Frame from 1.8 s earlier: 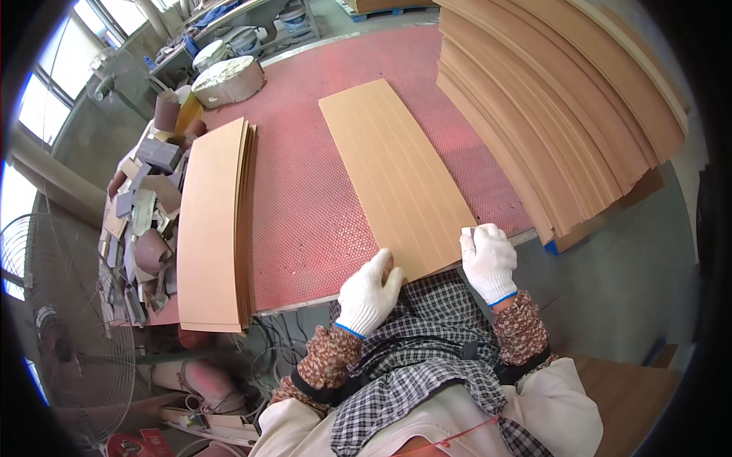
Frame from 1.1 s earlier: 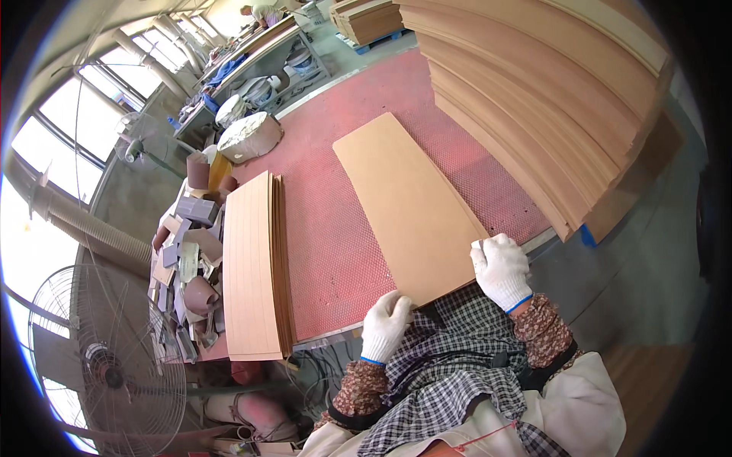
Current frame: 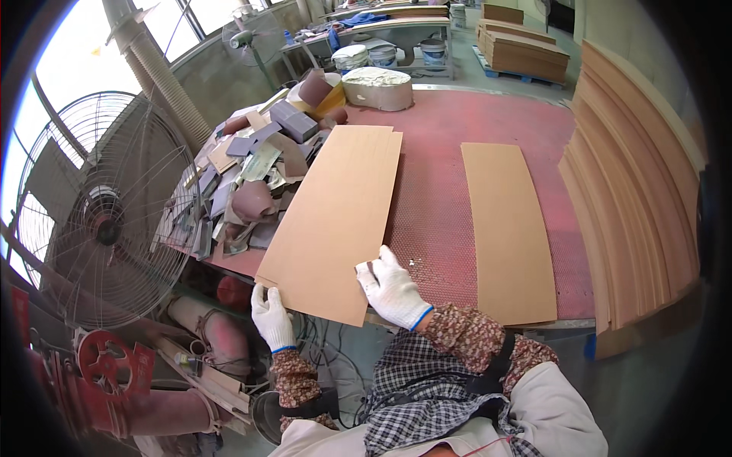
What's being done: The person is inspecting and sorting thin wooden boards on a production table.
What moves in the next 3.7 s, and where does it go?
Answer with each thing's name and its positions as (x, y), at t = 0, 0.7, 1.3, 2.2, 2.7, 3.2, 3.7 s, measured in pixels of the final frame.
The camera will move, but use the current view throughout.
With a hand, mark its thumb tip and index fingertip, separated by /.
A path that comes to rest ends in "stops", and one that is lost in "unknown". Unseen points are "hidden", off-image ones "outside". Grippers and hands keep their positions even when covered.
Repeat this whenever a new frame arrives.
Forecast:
thin wooden board: (341, 217) (334, 209) (318, 203) stops
small folded sandpaper piece: (365, 272) (338, 270) (367, 278) (533, 318) (531, 294) (511, 184) (496, 140)
left hand: (271, 290)/(265, 283) (253, 278)/(257, 273) (235, 277)/(230, 273) (473, 251)/(463, 229) (473, 253)/(464, 228) (474, 261)/(466, 232) (475, 278)/(469, 245)
right hand: (359, 270)/(361, 268) (335, 273)/(343, 269) (366, 284)/(377, 283) (531, 319)/(537, 325) (529, 292)/(537, 301) (509, 185)/(517, 191) (496, 141)/(500, 146)

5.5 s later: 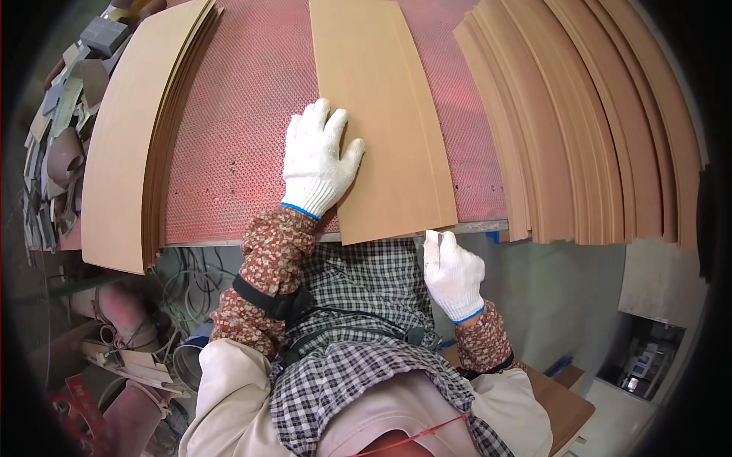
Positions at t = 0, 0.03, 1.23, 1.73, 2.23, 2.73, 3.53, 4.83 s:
small folded sandpaper piece: (433, 235) (434, 235) (393, 37) outside (409, 72) (428, 209) (418, 237) (395, 18)
left hand: (355, 144)/(340, 114) (356, 144)/(340, 113) (369, 176)/(355, 130) (368, 180)/(351, 120) (360, 157)/(347, 120) (355, 147)/(343, 120) (356, 146)/(342, 118) (384, 196)/(374, 150)
right hand: (428, 239)/(438, 250) (428, 238)/(438, 249) (390, 34)/(397, 43) outside/(386, 5) (403, 68)/(412, 79) (421, 209)/(432, 215) (413, 238)/(424, 251) (393, 16)/(400, 22)

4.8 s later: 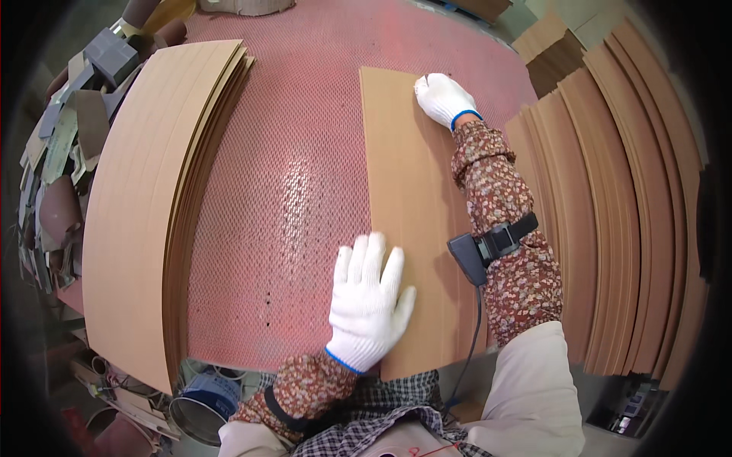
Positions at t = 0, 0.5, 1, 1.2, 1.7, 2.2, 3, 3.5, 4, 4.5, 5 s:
small folded sandpaper piece: (421, 82) (427, 80) (432, 194) (436, 259) (424, 341) (420, 340) (405, 145) (392, 67) (381, 52) (415, 188) (423, 317)
left hand: (402, 294)/(396, 251) (405, 304)/(400, 263) (386, 247)/(374, 214) (384, 238)/(372, 204) (379, 239)/(365, 208) (377, 237)/(364, 207) (386, 257)/(372, 217) (394, 305)/(386, 266) (392, 271)/(383, 229) (385, 247)/(376, 219) (378, 236)/(368, 209)
right hand: (419, 81)/(425, 87) (420, 80)/(426, 87) (429, 194)/(438, 203) (431, 262)/(442, 268) (421, 343)/(431, 354) (415, 341)/(427, 350) (402, 146)/(411, 157) (393, 69)/(399, 75) (384, 56)/(389, 63) (411, 183)/(418, 194) (414, 321)/(427, 329)

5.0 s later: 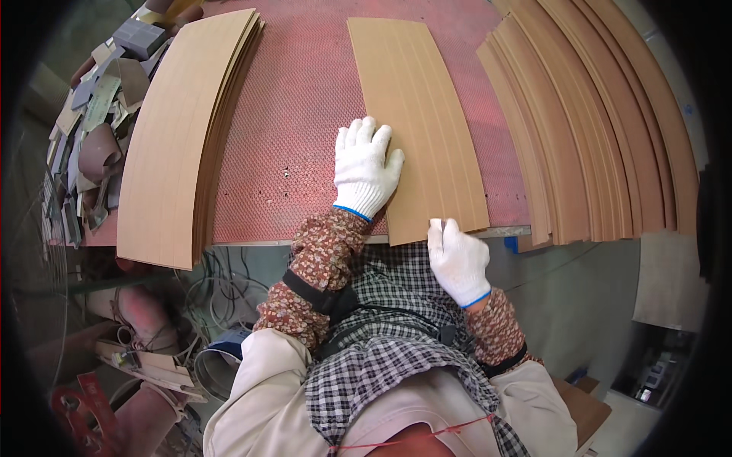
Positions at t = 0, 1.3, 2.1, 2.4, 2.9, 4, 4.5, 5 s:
thin wooden board: (419, 123) (419, 123) (419, 123) (419, 123) (419, 123) (432, 127) (429, 132) (394, 135)
small folded sandpaper piece: (438, 225) (412, 134) (384, 4) (381, 10) (408, 92) (474, 217) (464, 223) (437, 224)
left hand: (395, 153)/(386, 130) (394, 158)/(390, 140) (412, 191)/(408, 155) (408, 191)/(402, 158) (396, 163)/(392, 143) (393, 201)/(386, 194) (372, 230)/(352, 201) (309, 213)/(315, 202)
right hand: (431, 227)/(443, 237) (409, 140)/(417, 143) (380, 4)/(388, 11) (379, 11)/(388, 17) (401, 91)/(410, 102) (472, 217)/(476, 223) (463, 223)/(464, 230) (439, 220)/(424, 214)

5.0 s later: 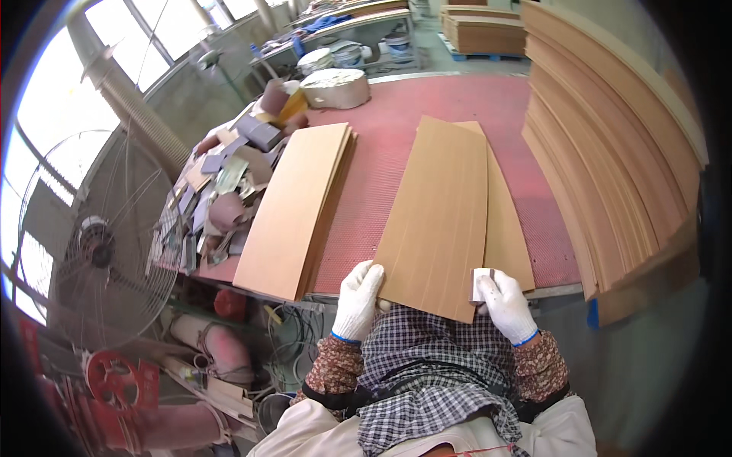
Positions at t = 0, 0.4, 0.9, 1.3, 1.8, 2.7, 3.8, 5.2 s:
thin wooden board: (438, 215) (341, 221) (296, 223) (300, 215) (290, 200) stops
small folded sandpaper piece: (482, 283) (391, 270) (321, 280) (309, 274) (324, 269) (526, 285) (503, 228) (485, 167)
left hand: (377, 267)/(385, 264) (284, 287)/(299, 289) (246, 290)/(237, 291) (238, 278)/(239, 274) (224, 278)/(219, 275) (453, 298)/(453, 259) (451, 232)/(435, 204) (455, 240)/(440, 211)
right hand: (480, 278)/(473, 278) (386, 261)/(388, 264) (313, 280)/(315, 276) (303, 275)/(311, 274) (322, 273)/(331, 272) (524, 284)/(529, 283) (501, 231)/(511, 239) (484, 164)/(493, 174)

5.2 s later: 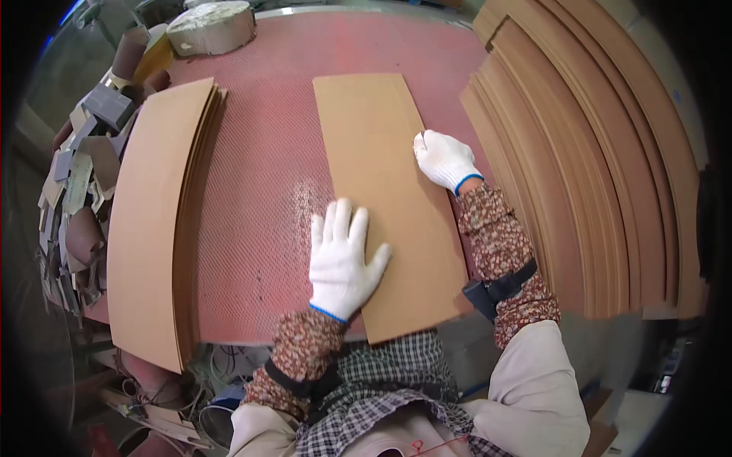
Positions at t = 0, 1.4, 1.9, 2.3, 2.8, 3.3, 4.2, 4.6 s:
small folded sandpaper piece: (420, 138) (441, 306) (416, 183) (390, 97) (381, 59) (400, 114) (438, 290) (434, 318)
left hand: (382, 248)/(362, 210) (373, 234)/(352, 199) (378, 241)/(358, 205) (384, 254)/(362, 215) (391, 260)/(369, 218) (394, 253)/(371, 216) (378, 242)/(355, 209) (373, 238)/(350, 205)
right hand: (420, 137)/(427, 147) (436, 306)/(448, 313) (413, 185)/(422, 191) (386, 102)/(394, 109) (380, 66)/(384, 71) (405, 123)/(406, 128) (434, 294)/(446, 299) (426, 325)/(437, 330)

